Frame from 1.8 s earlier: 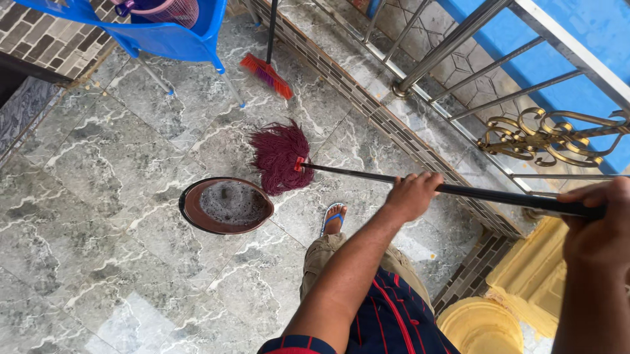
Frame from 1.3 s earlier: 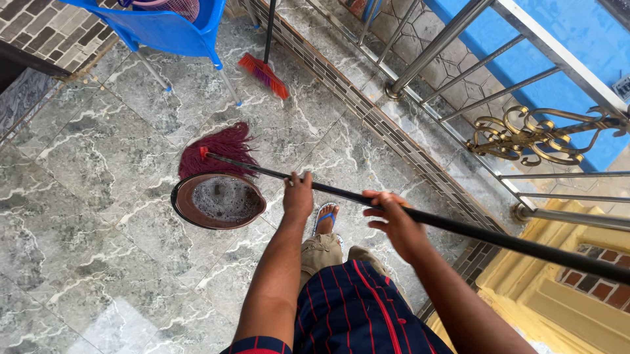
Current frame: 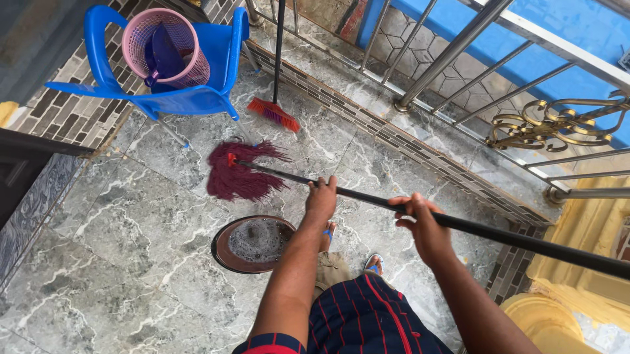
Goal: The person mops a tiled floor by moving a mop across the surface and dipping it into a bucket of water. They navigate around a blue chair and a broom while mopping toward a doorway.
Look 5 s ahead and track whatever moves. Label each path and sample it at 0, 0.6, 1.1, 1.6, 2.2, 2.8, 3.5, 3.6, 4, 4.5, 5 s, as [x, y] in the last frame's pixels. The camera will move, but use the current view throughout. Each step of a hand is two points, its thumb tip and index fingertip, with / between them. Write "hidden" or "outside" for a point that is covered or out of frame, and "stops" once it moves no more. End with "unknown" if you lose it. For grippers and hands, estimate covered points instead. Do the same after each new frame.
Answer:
maroon string mop with black handle: [303, 181] [387, 190] [404, 183] [379, 189] [499, 219] [448, 204] [392, 167] [408, 172] [504, 196] [491, 205] [421, 193]
left hand: [330, 191]/[331, 179] [425, 217]/[431, 201] [437, 209]/[436, 199] [403, 210]/[405, 199] [534, 249]/[537, 241] [468, 233]/[475, 227] [408, 195]/[415, 185] [424, 197]/[432, 190] [530, 222]/[534, 208] [521, 226]/[519, 217] [423, 210]/[422, 199]
right hand: [418, 196]/[411, 213] [588, 255]/[567, 276] [579, 245]/[564, 265] [522, 231]/[512, 242] outside outside/[613, 310] [528, 220]/[514, 233] [558, 223]/[544, 236] outside outside [558, 221]/[562, 221]

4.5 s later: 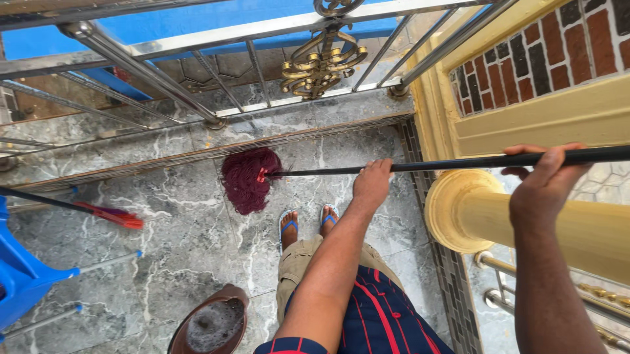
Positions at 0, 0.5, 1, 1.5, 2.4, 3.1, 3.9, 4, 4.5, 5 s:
maroon string mop with black handle: [345, 171] [268, 189] [307, 204] [266, 237] [287, 238] [229, 299] [249, 273] [240, 287] outside outside
left hand: [392, 174]/[388, 166] [300, 194]/[296, 183] [348, 195]/[344, 186] [307, 222]/[295, 215] [340, 207]/[334, 201] [275, 256]/[264, 248] [287, 220]/[278, 214] [276, 234]/[269, 228] [227, 308]/[216, 298] [220, 350]/[209, 351]
right hand: [553, 155]/[566, 143] [388, 174]/[393, 172] [461, 157]/[471, 155] [372, 193]/[375, 190] [452, 179]/[459, 170] [307, 256]/[309, 254] [329, 188]/[330, 201] [305, 212]/[309, 225] [208, 329]/[210, 333] outside

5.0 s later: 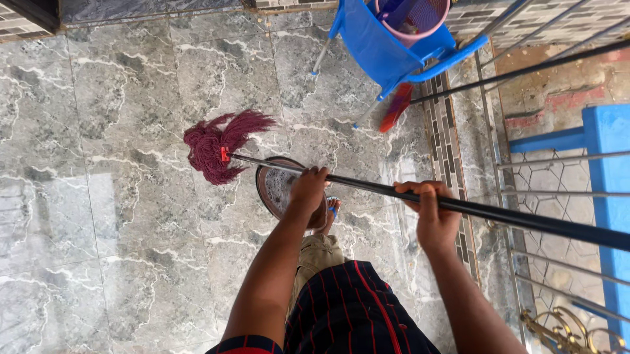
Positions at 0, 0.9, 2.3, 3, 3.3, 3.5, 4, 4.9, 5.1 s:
maroon string mop with black handle: [290, 170] [256, 158] [185, 93] [151, 65] [176, 29] [175, 18] outside outside outside
left hand: [327, 184]/[325, 174] [303, 176]/[293, 157] [245, 109]/[240, 102] [205, 90]/[204, 72] [238, 52]/[239, 38] [241, 43]/[238, 33] [147, 17]/[146, 3] outside outside
right hand: [426, 186]/[418, 191] [371, 188]/[356, 190] [290, 98]/[278, 103] [241, 45]/[233, 56] [271, 4]/[262, 10] outside outside outside outside

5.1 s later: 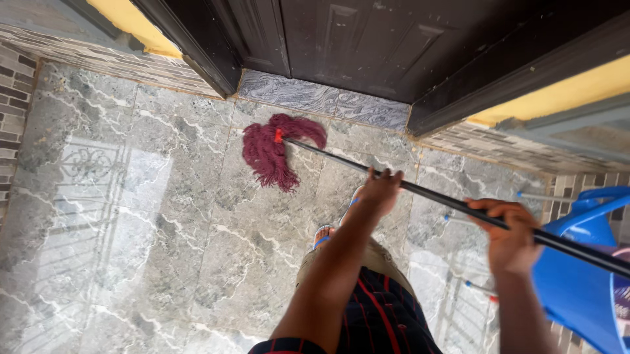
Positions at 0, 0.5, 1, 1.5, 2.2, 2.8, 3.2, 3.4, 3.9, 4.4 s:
maroon string mop with black handle: [354, 165] [325, 115] [406, 102] [366, 104] [307, 94] [428, 101] [425, 116] [392, 115] [421, 127] [383, 114]
left hand: [392, 188]/[400, 176] [359, 139]/[355, 123] [458, 127]/[447, 114] [417, 127]/[408, 118] [338, 122]/[335, 108] [469, 137]/[460, 123] [458, 147]/[448, 139] [415, 145]/[410, 135] [447, 154]/[456, 137] [430, 138]/[427, 128]
right hand: [513, 213]/[495, 215] [444, 128]/[431, 134] [621, 102]/[604, 109] [546, 101]/[526, 99] [429, 104]/[413, 106] outside outside/[620, 148] [551, 143]/[547, 144] [626, 158]/[616, 160] [576, 118]/[568, 128]

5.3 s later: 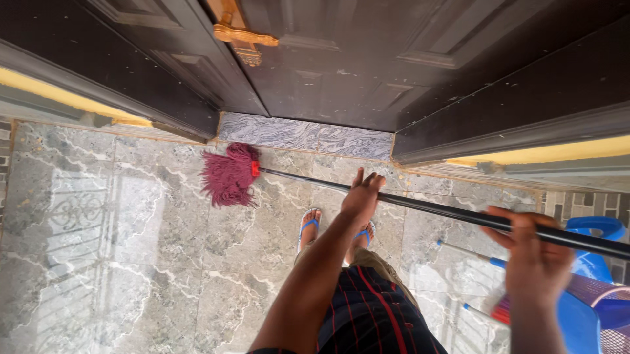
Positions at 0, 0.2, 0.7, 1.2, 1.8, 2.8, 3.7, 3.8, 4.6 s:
maroon string mop with black handle: [337, 187] [377, 188] [483, 174] [471, 182] [354, 159] [369, 162] [386, 162] [392, 164] [343, 160]
left hand: [375, 194]/[383, 177] [420, 192]/[426, 181] [532, 201]/[545, 183] [514, 207]/[537, 196] [373, 178]/[377, 171] [401, 180]/[407, 169] [413, 184]/[426, 169] [420, 186]/[434, 171] [370, 177]/[375, 166]
right hand: [525, 216]/[515, 216] outside outside unknown

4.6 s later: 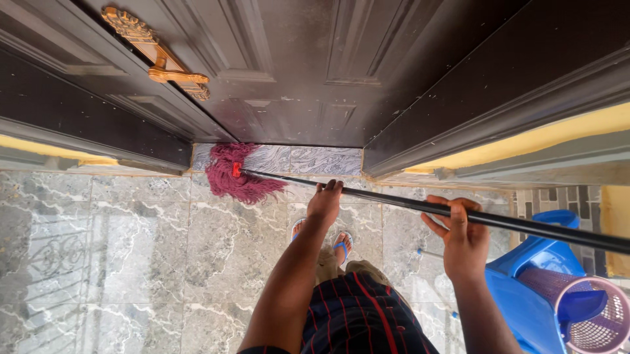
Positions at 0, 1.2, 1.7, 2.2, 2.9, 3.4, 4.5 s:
maroon string mop with black handle: [305, 182] [309, 168] [291, 164] [281, 163] [297, 165] [301, 169] [298, 172]
dark brown panelled door with gold handle: [300, 71] [300, 71] [282, 49] [283, 51] [292, 58] [305, 51] [304, 16]
left hand: [338, 196]/[342, 184] [347, 174]/[347, 161] [235, 121]/[227, 104] [238, 127]/[220, 94] [227, 138]/[221, 96] [225, 132]/[224, 84] [226, 37]/outside
right hand: [460, 207]/[454, 205] [370, 184]/[383, 170] [349, 168]/[356, 158] [349, 164]/[355, 156] [354, 169]/[360, 162] [356, 174]/[361, 167] [344, 189]/[349, 183]

